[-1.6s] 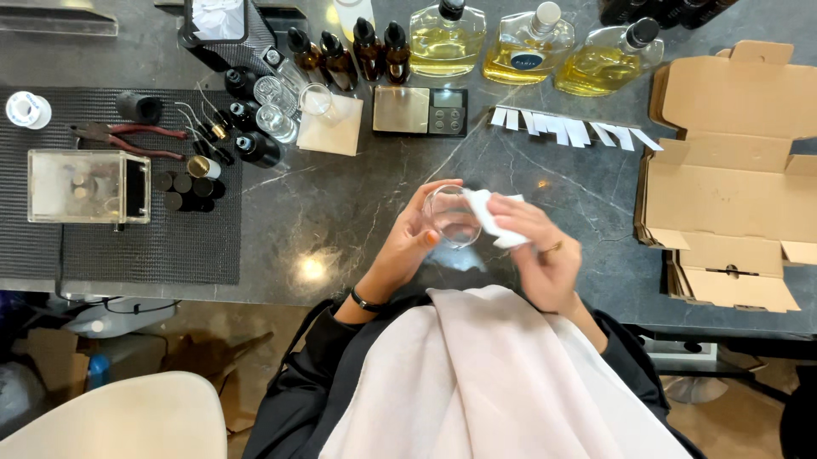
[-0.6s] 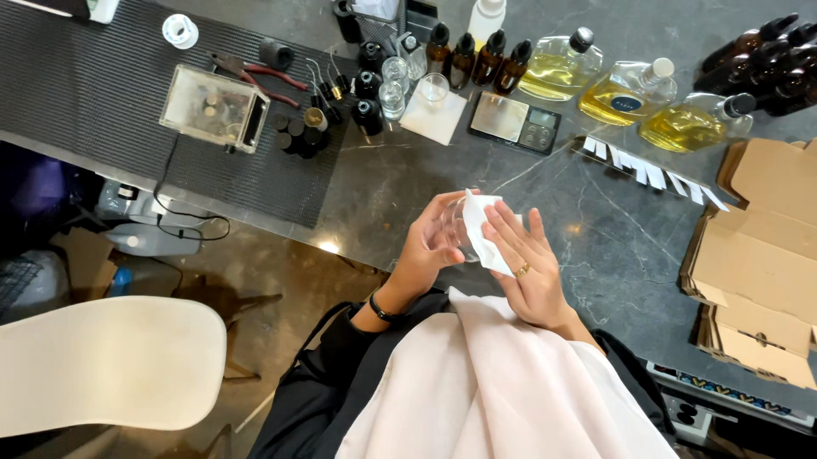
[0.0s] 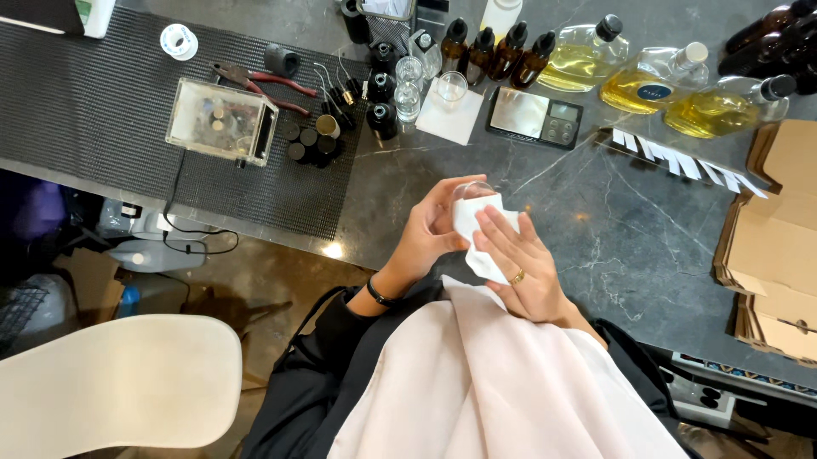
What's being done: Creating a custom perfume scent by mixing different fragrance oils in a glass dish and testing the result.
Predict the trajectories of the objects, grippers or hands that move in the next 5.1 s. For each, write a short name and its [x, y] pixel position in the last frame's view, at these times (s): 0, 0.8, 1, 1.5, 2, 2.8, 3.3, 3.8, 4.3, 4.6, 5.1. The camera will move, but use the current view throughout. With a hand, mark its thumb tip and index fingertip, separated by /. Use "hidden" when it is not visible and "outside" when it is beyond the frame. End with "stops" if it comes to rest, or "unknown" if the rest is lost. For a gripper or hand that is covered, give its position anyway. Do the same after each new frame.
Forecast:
clear glass dish: [472, 208] [437, 181] [390, 160] [375, 162] [379, 159] stops
folded white tissue: [483, 235] [451, 182] [443, 204] [428, 157] [426, 165] [436, 168] stops
digital pocket scale: [535, 119] [535, 119] [535, 119] [535, 119] [535, 119] [529, 121] [534, 183] [535, 212] [542, 210] stops
small glass beaker: [451, 89] [451, 89] [451, 89] [451, 89] [451, 89] [451, 89] [451, 89] [451, 89] [452, 89] [453, 97] [455, 159]
left hand: [466, 247]/[478, 176] [436, 201]/[427, 159] [397, 182]/[375, 142] [400, 180]/[362, 142] [401, 171]/[362, 144] [404, 173]/[365, 145] [415, 170]/[368, 142] [474, 163]/[447, 116] [461, 114]/[442, 69] [460, 114]/[448, 85] [474, 178]/[461, 143]
right hand: [488, 281]/[474, 228] [467, 213]/[449, 177] [467, 203]/[453, 207] [417, 178]/[408, 158] [417, 199]/[411, 171] [526, 152]/[542, 96] [532, 217]/[546, 163] [534, 241]/[546, 191] [533, 234]/[550, 193] [532, 237]/[548, 194] [468, 184]/[471, 142]

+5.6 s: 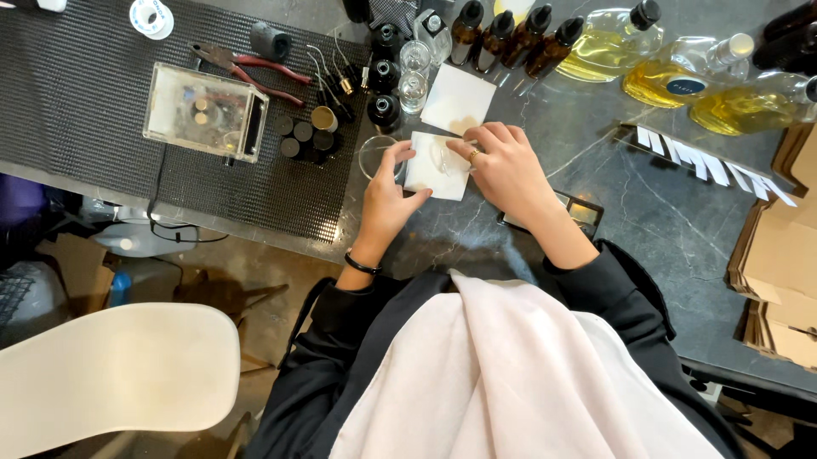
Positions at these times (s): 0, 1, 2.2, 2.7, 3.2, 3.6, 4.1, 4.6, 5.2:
small glass beaker: [449, 156] [560, 214] [548, 215] [548, 215] [548, 215] [548, 215] [548, 215] [548, 215] hidden
left hand: [430, 195]/[410, 143] [409, 175]/[408, 163] [408, 157]/[412, 160] [438, 175]/[441, 167] [429, 192]/[432, 153] [441, 194]/[426, 154] [389, 277]/[349, 242] [205, 313]/[140, 305] [123, 299]/[49, 292]
right hand: [478, 171]/[456, 145] [543, 226]/[573, 194] [573, 246]/[594, 227] [570, 249]/[591, 232] [567, 249]/[587, 232] [568, 253]/[598, 236] [445, 265]/[451, 241] [261, 280]/[248, 254] [170, 233]/[132, 211]

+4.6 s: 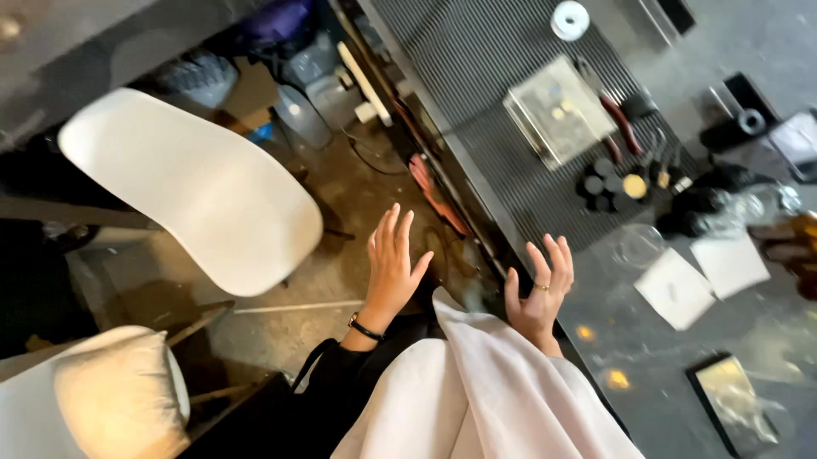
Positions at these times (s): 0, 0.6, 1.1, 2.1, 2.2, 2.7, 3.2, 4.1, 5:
left hand: [431, 253]/[409, 213] [390, 197]/[360, 155] [340, 116]/[312, 88] [329, 95]/[308, 87] [331, 91]/[310, 83] [327, 78]/[309, 72] [331, 77]/[317, 73] outside outside/[256, 7]
right hand: [510, 268]/[530, 245] [461, 180]/[464, 149] outside outside outside outside outside outside outside

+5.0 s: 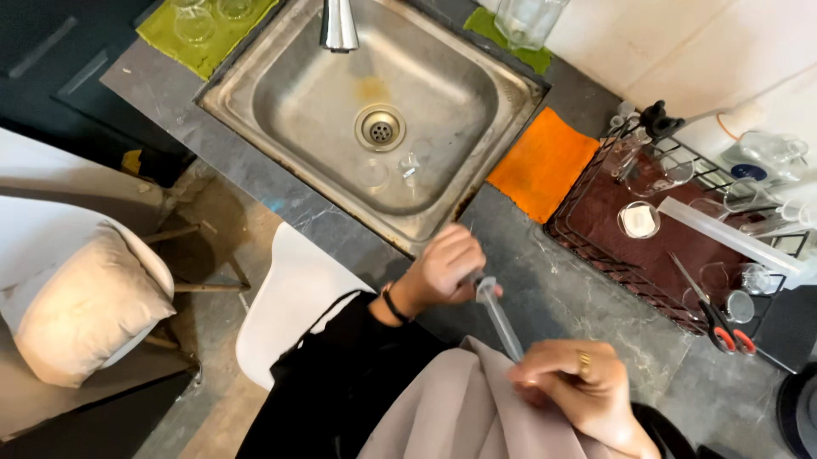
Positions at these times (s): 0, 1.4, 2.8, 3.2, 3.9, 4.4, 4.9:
plastic syringe with long needle: [493, 306] [511, 301] [508, 293] [511, 304] [487, 322] [482, 350] outside
left hand: [504, 295]/[473, 272] [510, 289]/[497, 273] [517, 288]/[494, 271] [510, 294]/[503, 282] [499, 300]/[472, 284] [474, 320]/[476, 309] [490, 448]/[514, 447]
right hand: [524, 371]/[514, 383] [527, 320]/[518, 335] [535, 342]/[525, 342] [522, 317]/[516, 317] [511, 376]/[508, 376] [489, 374]/[485, 367] outside

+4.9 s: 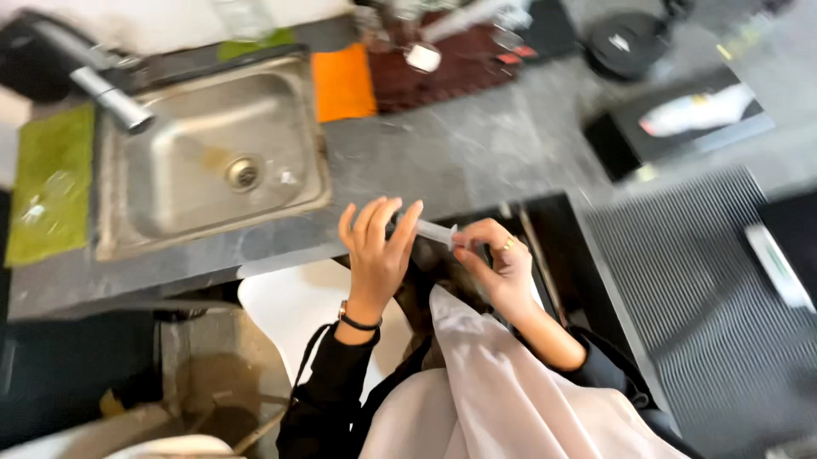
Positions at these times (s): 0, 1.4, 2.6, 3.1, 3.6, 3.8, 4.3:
plastic syringe with long needle: [431, 231] outside outside outside stops
left hand: [412, 222]/[418, 205] outside outside outside outside outside outside
right hand: [456, 248]/[456, 239] outside outside outside outside outside outside

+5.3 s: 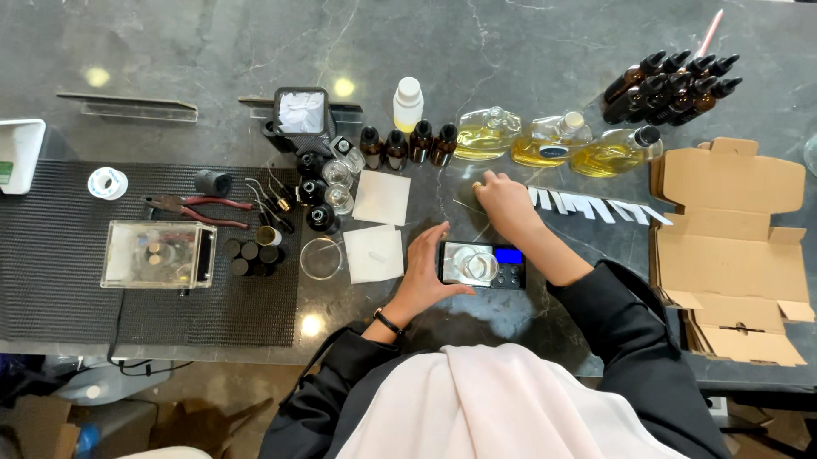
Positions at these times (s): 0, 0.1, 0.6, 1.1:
left hand: [474, 297]/[445, 226] [475, 296]/[446, 225] [474, 292]/[441, 223] [462, 278]/[434, 222]
right hand: [492, 199]/[485, 197] [492, 214]/[486, 193] [497, 153]/[492, 110] [502, 148]/[496, 103]

